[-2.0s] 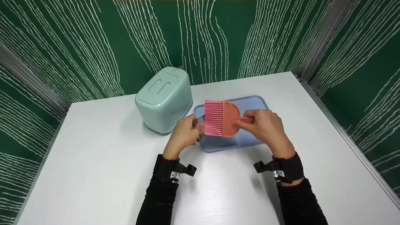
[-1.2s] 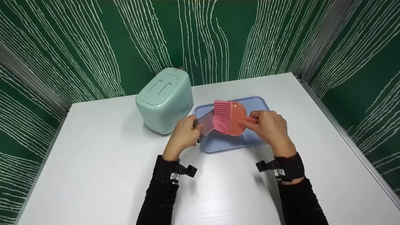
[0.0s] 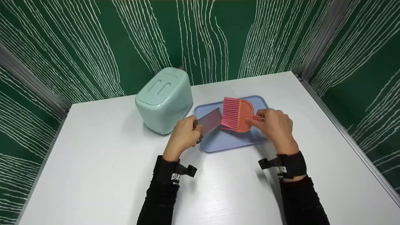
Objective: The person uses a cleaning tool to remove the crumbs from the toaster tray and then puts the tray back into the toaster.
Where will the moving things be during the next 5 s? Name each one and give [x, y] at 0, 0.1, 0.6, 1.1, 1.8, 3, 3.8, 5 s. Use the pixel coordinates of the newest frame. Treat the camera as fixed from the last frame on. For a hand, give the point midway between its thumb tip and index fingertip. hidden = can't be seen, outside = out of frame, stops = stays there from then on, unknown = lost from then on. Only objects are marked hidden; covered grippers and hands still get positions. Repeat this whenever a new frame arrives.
gray metal crumb tray: [209, 122] [209, 123] [208, 122] [204, 124] [200, 124] [209, 122] [210, 122] [210, 117]
orange hand brush with pink bristles: [243, 116] [244, 115] [245, 110] [233, 115] [228, 121] [241, 115] [241, 104] [242, 110]
right hand: [260, 121] [261, 121] [262, 117] [255, 120] [254, 124] [264, 120] [264, 111] [264, 118]

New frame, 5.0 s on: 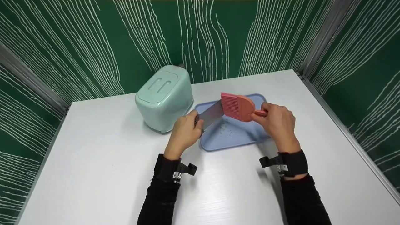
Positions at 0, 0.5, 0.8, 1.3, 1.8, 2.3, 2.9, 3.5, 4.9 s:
gray metal crumb tray: [211, 115] [212, 114] [212, 113] [212, 113] [212, 112] [214, 110] [220, 110] stops
orange hand brush with pink bristles: [243, 108] [249, 103] [247, 104] [247, 105] [245, 109] [251, 120] [234, 139] [236, 135] [243, 128]
right hand: [265, 116] [271, 112] [269, 113] [266, 114] [266, 118] [274, 124] [259, 139] [261, 135] [266, 130]

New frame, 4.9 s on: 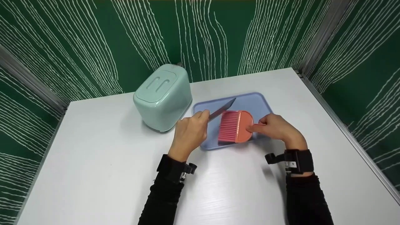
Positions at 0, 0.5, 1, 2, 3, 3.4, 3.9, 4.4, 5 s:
orange hand brush with pink bristles: [242, 126] [244, 125] [245, 125] [243, 126] [242, 127] [245, 121] [245, 118] [244, 123] [244, 119]

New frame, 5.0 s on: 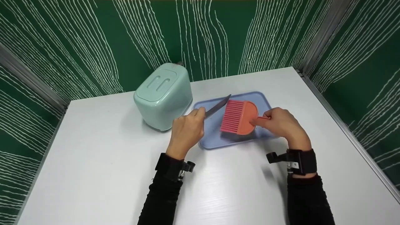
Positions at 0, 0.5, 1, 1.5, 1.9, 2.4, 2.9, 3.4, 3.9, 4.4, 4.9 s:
orange hand brush with pink bristles: [245, 118] [245, 118] [243, 123] [246, 120] [246, 119] [242, 125] [239, 131] [238, 131] [242, 129] [246, 124] [252, 117]
right hand: [268, 122] [267, 122] [265, 126] [268, 123] [267, 123] [265, 127] [263, 131] [263, 132] [267, 129] [270, 127] [275, 122]

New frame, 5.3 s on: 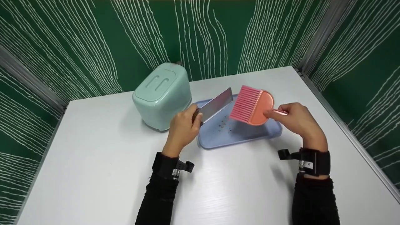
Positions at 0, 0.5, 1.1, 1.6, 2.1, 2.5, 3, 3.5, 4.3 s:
gray metal crumb tray: [214, 106] [214, 105] [213, 105] [213, 105] [213, 105] [213, 105] [213, 105] [210, 102] [172, 109]
orange hand brush with pink bristles: [259, 108] [273, 96] [294, 95] [295, 104] [292, 111] stops
left hand: [207, 114] [207, 114] [205, 114] [205, 113] [205, 114] [205, 114] [205, 114] [202, 110] [165, 120]
right hand: [282, 116] [293, 108] [307, 107] [309, 114] [308, 118] [308, 120] [311, 113] [303, 102] [256, 88]

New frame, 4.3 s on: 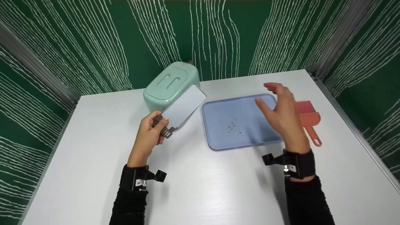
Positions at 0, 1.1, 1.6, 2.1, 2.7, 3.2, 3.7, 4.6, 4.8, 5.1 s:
gray metal crumb tray: [182, 109] [139, 119] [132, 128] [136, 140] [143, 142] [147, 141] [148, 142] [153, 137] [155, 135] [157, 133]
left hand: [175, 119] [133, 129] [128, 137] [133, 148] [141, 149] [143, 149] [145, 150] [153, 144] [155, 141] [156, 138]
right hand: [269, 91] [169, 103] stops

